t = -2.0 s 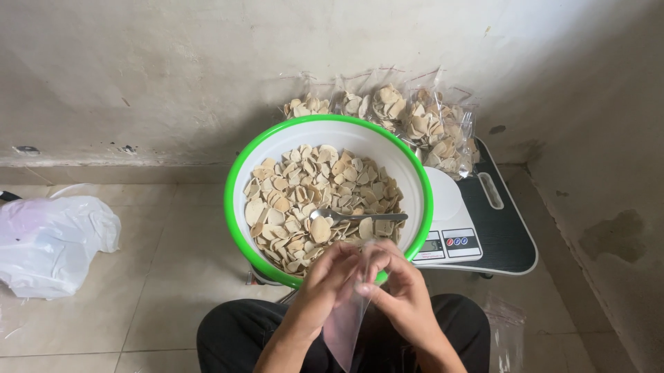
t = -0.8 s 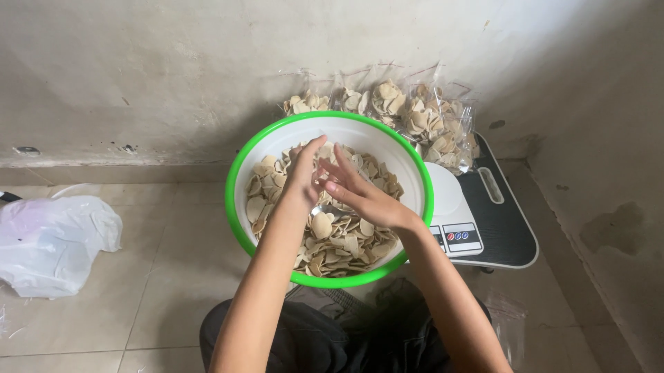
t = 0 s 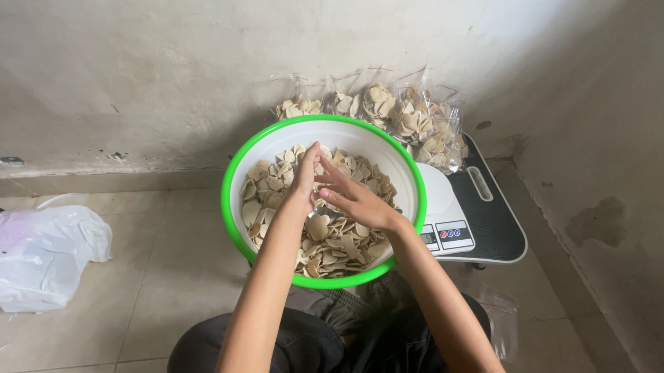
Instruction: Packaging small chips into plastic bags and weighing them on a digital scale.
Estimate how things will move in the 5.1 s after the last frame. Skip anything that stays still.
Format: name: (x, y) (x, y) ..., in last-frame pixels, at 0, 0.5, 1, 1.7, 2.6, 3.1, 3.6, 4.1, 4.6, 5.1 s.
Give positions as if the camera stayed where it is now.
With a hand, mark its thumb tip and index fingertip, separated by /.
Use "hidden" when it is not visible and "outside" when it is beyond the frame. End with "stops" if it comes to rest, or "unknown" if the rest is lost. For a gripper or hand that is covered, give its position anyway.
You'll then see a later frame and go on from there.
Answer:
metal spoon: (320, 211) (320, 211) (320, 211) (320, 211) (320, 211) (320, 211) (320, 211) (339, 215) (338, 206) (346, 199)
left hand: (320, 140)/(320, 152) (324, 141)/(321, 151) (334, 175)/(332, 140) (337, 203)/(334, 155) (336, 209)/(339, 159) (337, 210)/(340, 169) (330, 205)/(336, 170) (316, 193)/(317, 157) stops
right hand: (317, 192)/(319, 156) (317, 192)/(318, 158) (331, 164)/(328, 169) (323, 141)/(322, 173) (322, 147)/(321, 177) (326, 150)/(323, 177) (331, 154)/(333, 170) (362, 220)/(362, 216) (362, 212)/(357, 208) (369, 203)/(363, 209)

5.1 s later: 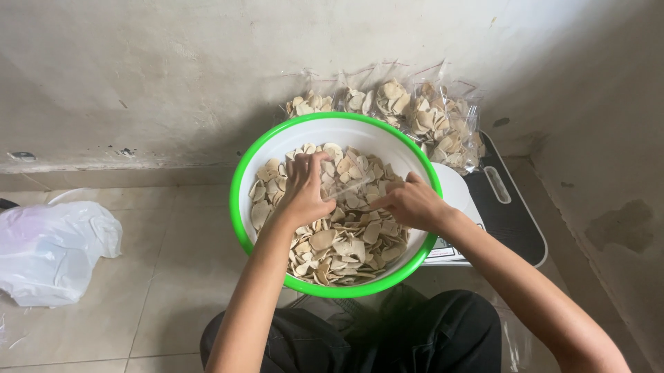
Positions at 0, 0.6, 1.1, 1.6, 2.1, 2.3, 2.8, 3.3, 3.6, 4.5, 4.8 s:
small clear zip bag: (339, 181) (339, 179) (335, 181) (337, 174) (329, 170) stops
metal spoon: (367, 209) (365, 217) (382, 184) (376, 149) (400, 145) (395, 166) (374, 215) (370, 216) (372, 216) (381, 109) (395, 155)
right hand: (385, 208)/(378, 213) (384, 217)/(370, 217) (404, 176)/(386, 179) (403, 143)/(394, 145) (423, 145)/(412, 144) (417, 170)/(404, 169) (395, 211)/(379, 215) (391, 210)/(376, 210) (392, 208)/(378, 211) (413, 109)/(401, 104) (418, 152)/(407, 151)

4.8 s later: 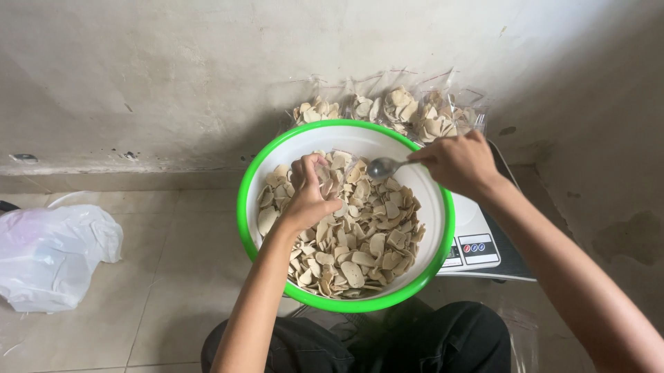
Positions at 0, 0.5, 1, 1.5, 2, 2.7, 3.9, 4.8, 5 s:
small clear zip bag: (331, 178) (332, 180) (329, 182) (328, 181) (333, 181) (327, 189) (349, 198) (327, 174) (328, 174)
metal spoon: (400, 164) (359, 218) (344, 242) (356, 257) (390, 150) (392, 141) (368, 176) (370, 241) (374, 239)
left hand: (335, 201)/(326, 164) (333, 202)/(326, 165) (332, 203)/(325, 166) (331, 202)/(325, 165) (334, 205)/(330, 162) (342, 193)/(332, 155) (353, 229)/(354, 165) (347, 192)/(336, 159) (347, 194)/(336, 157)
right hand: (424, 161)/(413, 160) (377, 212)/(357, 213) (360, 239)/(347, 240) (380, 253)/(362, 256) (419, 156)/(403, 148) (424, 143)/(410, 138) (392, 164)/(374, 165) (393, 243)/(379, 239) (402, 231)/(388, 230)

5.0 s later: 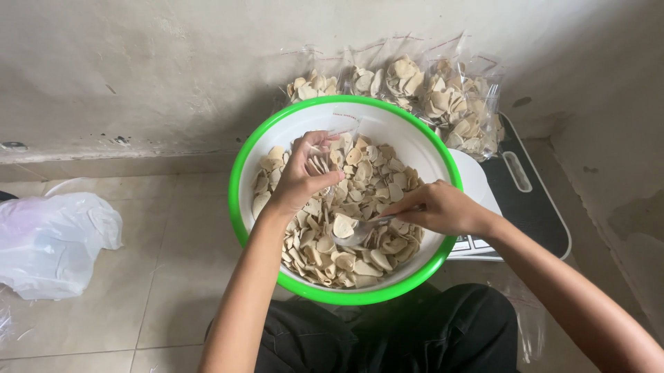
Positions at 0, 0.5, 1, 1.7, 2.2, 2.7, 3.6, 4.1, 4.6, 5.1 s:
small clear zip bag: (324, 155) (328, 162) (326, 161) (332, 154) (331, 150) (306, 140) (305, 145) (336, 169) (304, 137) (321, 158)
metal spoon: (373, 224) (388, 122) (418, 112) (363, 207) (363, 207) (372, 161) (351, 184) (372, 121) (388, 156) (367, 192)
left hand: (345, 177)/(332, 137) (342, 186)/(337, 135) (339, 184)/(335, 137) (363, 154)/(330, 138) (333, 166)/(328, 149) (316, 158)/(305, 145) (314, 163)/(301, 145) (340, 182)/(331, 160) (320, 156)/(299, 156) (323, 178)/(317, 161)
right hand: (404, 215)/(389, 214) (430, 128)/(409, 115) (451, 109)/(436, 108) (343, 180)/(345, 156) (358, 175)/(361, 165) (387, 171)/(386, 175) (368, 186)/(358, 181) (399, 129)/(385, 119) (407, 158)/(394, 157) (379, 195)/(371, 190)

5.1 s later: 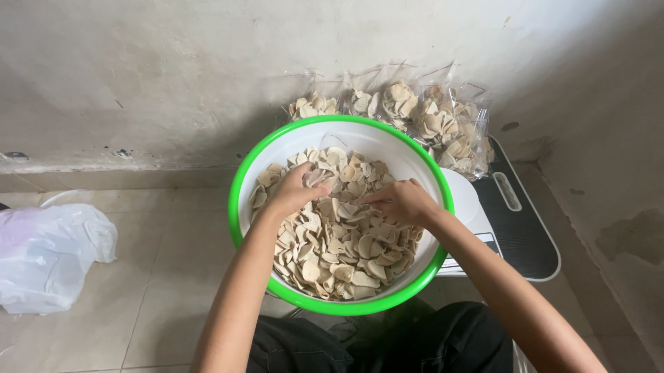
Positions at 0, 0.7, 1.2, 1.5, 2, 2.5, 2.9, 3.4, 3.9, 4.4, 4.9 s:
small clear zip bag: (322, 172) (323, 172) (341, 189) (333, 176) (331, 170) (341, 182) (338, 254) (354, 371) (362, 361) (395, 368) outside
metal spoon: (365, 205) (383, 207) (380, 141) (416, 135) (365, 212) stops
left hand: (323, 191)/(318, 175) (326, 190)/(318, 173) (350, 207)/(342, 186) (341, 202)/(335, 188) (333, 190)/(323, 160) (340, 199)/(336, 175) (346, 277)/(342, 241) outside/(349, 353) (356, 371)/(361, 348) outside/(387, 354) outside/(391, 361)
right hand: (377, 209)/(369, 204) (402, 212)/(389, 205) (401, 143)/(386, 137) (432, 143)/(426, 138) (370, 192)/(366, 173) (355, 189)/(358, 181) (363, 269)/(361, 232) (410, 361)/(401, 330) (468, 267)/(473, 242) (466, 266)/(474, 246) (476, 294)/(462, 267)

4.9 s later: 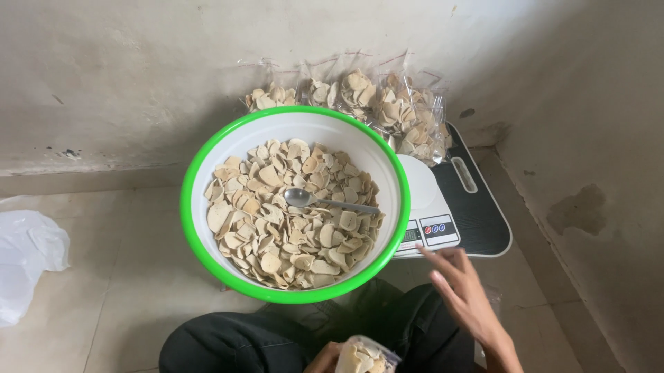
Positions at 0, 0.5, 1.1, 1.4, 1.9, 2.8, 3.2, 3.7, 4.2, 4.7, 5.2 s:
small clear zip bag: (365, 356) (370, 356) (371, 353) (376, 352) (369, 354) (409, 175) (414, 175) stops
left hand: (354, 369)/(357, 345) (372, 368)/(364, 346) (355, 366)/(359, 339) (357, 362)/(361, 339) (361, 362)/(365, 341) (349, 364)/(349, 343) (348, 367)/(349, 342) (350, 367)/(351, 342) (349, 367)/(351, 343) (351, 369)/(352, 344) (344, 366)/(346, 343)
right hand: (431, 273)/(420, 248) (395, 363)/(390, 357) (402, 359)/(402, 360) (403, 360)/(396, 359) (401, 356)/(395, 358) (422, 185)/(420, 183) (452, 213)/(446, 213) (486, 286)/(481, 279) (464, 280)/(460, 270) (467, 279)/(462, 270) (450, 170)/(449, 167)

